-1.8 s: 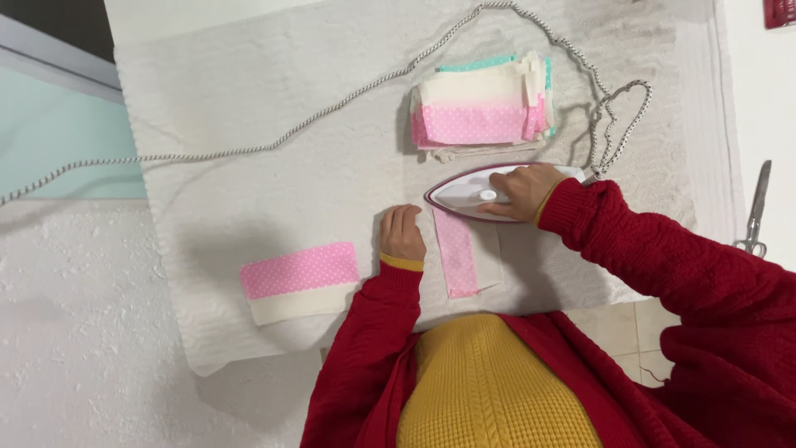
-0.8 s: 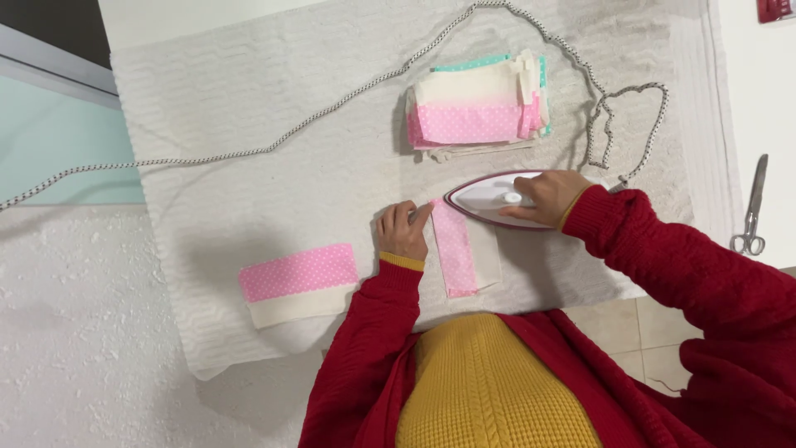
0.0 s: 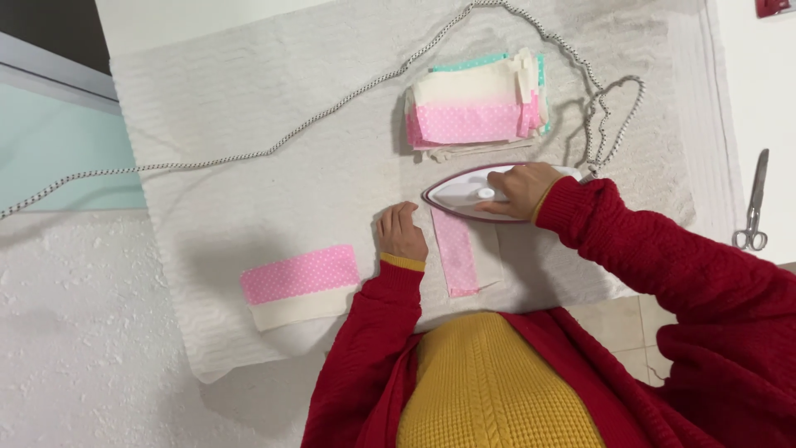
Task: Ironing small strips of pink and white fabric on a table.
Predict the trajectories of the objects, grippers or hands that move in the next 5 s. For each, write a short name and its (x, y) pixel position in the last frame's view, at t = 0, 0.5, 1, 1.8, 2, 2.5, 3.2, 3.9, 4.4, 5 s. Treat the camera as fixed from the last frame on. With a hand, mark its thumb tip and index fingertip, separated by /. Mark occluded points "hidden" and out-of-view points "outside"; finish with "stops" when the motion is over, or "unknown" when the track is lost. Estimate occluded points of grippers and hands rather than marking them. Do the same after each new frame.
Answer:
white and maroon iron: (501, 192) (529, 195) (574, 212) (589, 216) stops
pink and white fabric strip: (465, 248) (467, 243) (474, 248) (460, 189) (469, 124) (472, 110) stops
pink and white fabric strip: (301, 286) (301, 286) (301, 286) (301, 286) (301, 286) (301, 286) (284, 276) (416, 276) (457, 253) (462, 252)
left hand: (409, 222)/(413, 203) (416, 218)/(430, 205) (466, 203)/(464, 192) (438, 155)/(431, 132) (412, 97)/(397, 75) (426, 206)/(432, 185) (329, 276)/(325, 275) (390, 262)/(391, 252) (450, 213)/(446, 186) (446, 213)/(433, 178)
right hand: (481, 211)/(505, 192) (507, 210)/(527, 192) (554, 217)/(578, 205) (481, 222)/(488, 171) (512, 139)/(528, 86) (489, 127)/(487, 93) (441, 251)/(437, 240) (449, 301)/(433, 278) (480, 276)/(490, 266) (468, 213)/(464, 201)

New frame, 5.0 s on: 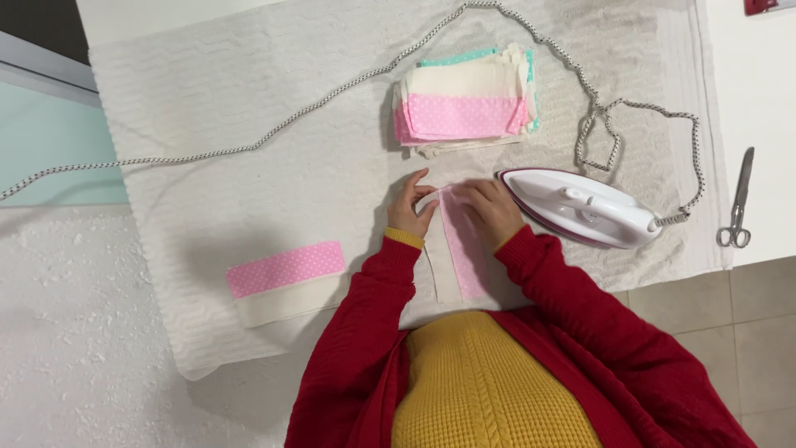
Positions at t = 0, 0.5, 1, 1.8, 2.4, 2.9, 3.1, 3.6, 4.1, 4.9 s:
white and maroon iron: (580, 208) (580, 208) (580, 208) (580, 208) (580, 208) (580, 208) (580, 208) (535, 203) (514, 193) (536, 194)
left hand: (439, 205)/(425, 170) (428, 197)/(424, 177) (425, 198)/(428, 190) (419, 205)/(423, 198) (410, 221)/(437, 193) (419, 217)/(447, 189) (419, 217)/(446, 190) (423, 219)/(447, 192) (410, 226)/(421, 196) (434, 184)/(425, 191)
right hand: (462, 204)/(458, 192) (444, 196)/(446, 184) (445, 199)/(447, 193) (456, 203)/(448, 194) (464, 203)/(455, 190) (486, 192)/(473, 184) (547, 188)/(558, 169) (515, 212)/(533, 193) (495, 206)/(510, 182) (516, 206)/(535, 184)

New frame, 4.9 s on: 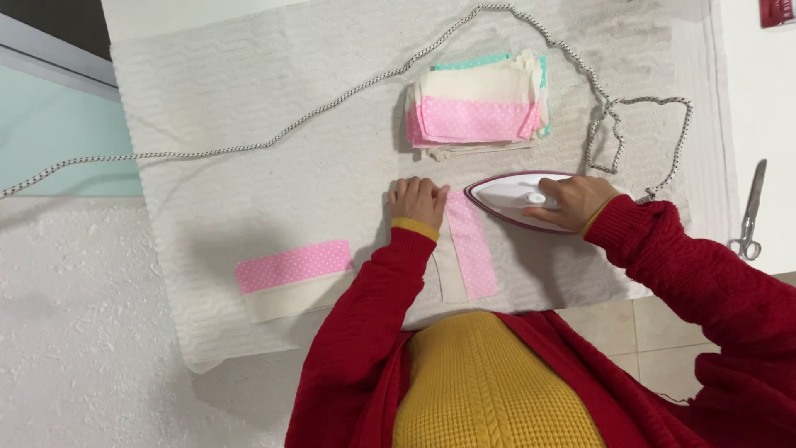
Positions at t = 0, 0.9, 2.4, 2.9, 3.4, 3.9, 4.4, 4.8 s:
white and maroon iron: (546, 202) (513, 197) (497, 191) (499, 189) (498, 188) (490, 187) (491, 189) (540, 197)
left hand: (444, 188)/(435, 195) (428, 204)/(415, 210) (417, 212)/(410, 207) (418, 212)/(415, 199) (413, 217)/(418, 208) (404, 220)/(412, 213) (405, 220)/(415, 211) (416, 208)/(423, 198)
right hand: (526, 213)/(546, 191) (493, 212)/(510, 188) (480, 210)/(499, 189) (482, 208)/(503, 188) (481, 212)/(502, 188) (469, 211)/(494, 189) (469, 209)/(496, 190) (516, 203)/(545, 191)

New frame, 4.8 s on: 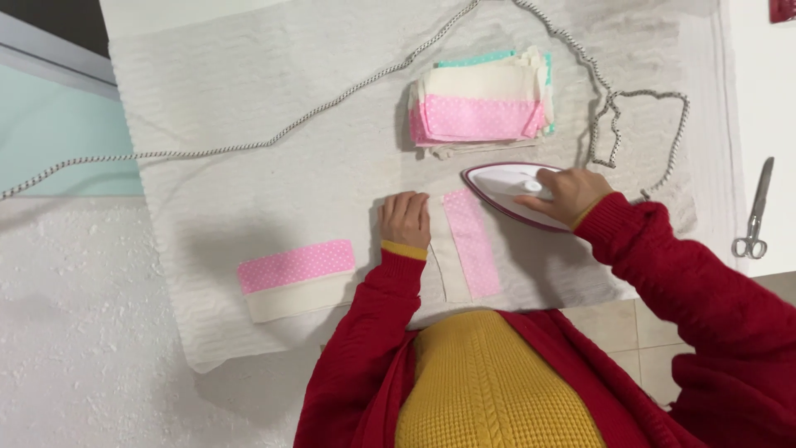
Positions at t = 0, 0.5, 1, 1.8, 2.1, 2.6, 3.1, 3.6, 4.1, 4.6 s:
white and maroon iron: (541, 197) (595, 207) stops
pink and white fabric strip: (464, 245) (469, 248) (451, 231) (458, 255) stops
left hand: (416, 206)/(422, 196) (449, 203)/(446, 200) (394, 242)/(382, 225) (436, 219)/(431, 193) (435, 213)/(433, 208) (433, 217)/(437, 209) (428, 220)/(444, 209) (428, 220)/(442, 210) (426, 217)/(436, 210) (427, 226)/(435, 213)
right hand: (516, 203)/(546, 190) (531, 228)/(554, 193) (484, 236)/(481, 220) (452, 213)/(445, 202) (451, 209)/(451, 199) (458, 211)/(453, 205) (468, 211)/(460, 203) (473, 210)/(470, 205) (473, 210)/(467, 204) (479, 214)/(468, 205)

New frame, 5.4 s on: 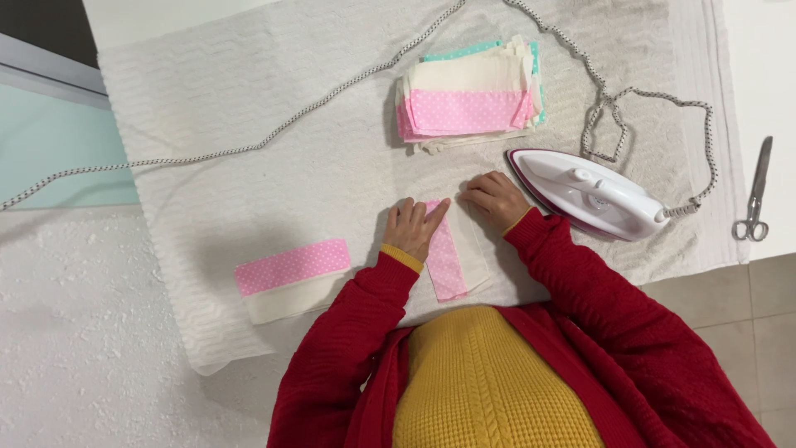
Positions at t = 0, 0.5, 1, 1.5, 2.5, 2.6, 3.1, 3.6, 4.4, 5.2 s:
white and maroon iron: (588, 193) (583, 195) (519, 193) (498, 190) (480, 193) (478, 188) (485, 185) (512, 189) (504, 190) (589, 190)
left hand: (416, 225)/(445, 199) (419, 222)/(447, 198) (418, 223)/(439, 200) (409, 229)/(413, 204) (392, 224)/(389, 210) (391, 223)/(387, 209) (389, 225)/(387, 209) (397, 229)/(408, 206) (401, 211)/(406, 192) (442, 205)/(437, 203)
right hand: (469, 203)/(465, 196) (568, 196)/(594, 183) (505, 206)/(522, 184) (482, 207)/(497, 183) (462, 215)/(488, 196) (462, 214)/(489, 195) (467, 205)/(488, 186) (499, 205)/(512, 181) (486, 206)/(503, 183) (528, 215)/(552, 164)

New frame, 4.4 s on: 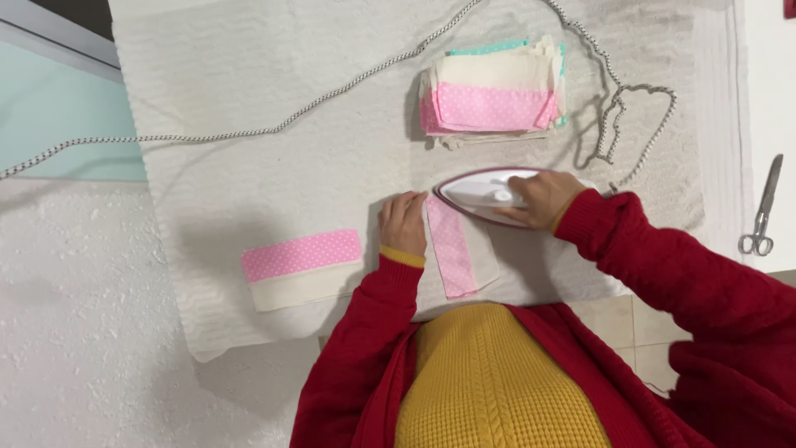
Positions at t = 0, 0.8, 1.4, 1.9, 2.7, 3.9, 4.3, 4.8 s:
white and maroon iron: (516, 197) (604, 200) stops
pink and white fabric strip: (460, 246) (461, 249) (472, 93) (483, 75) stops
pink and white fabric strip: (303, 269) (303, 269) (303, 269) (303, 269) (278, 269) (493, 235) (486, 232) (491, 239)
left hand: (413, 212)/(419, 194) (453, 208)/(448, 206) (418, 88)/(400, 65) (351, 255)/(337, 255) (322, 264)/(319, 264) (469, 190)/(458, 167) (464, 188)/(457, 167) (458, 193)/(461, 182)
right hand: (498, 211)/(515, 189) (540, 222)/(567, 173) (526, 84)/(538, 35) (500, 193)/(504, 173) (420, 261)/(414, 247) (493, 242)/(496, 236) (485, 182)/(487, 163) (484, 190)/(483, 183)

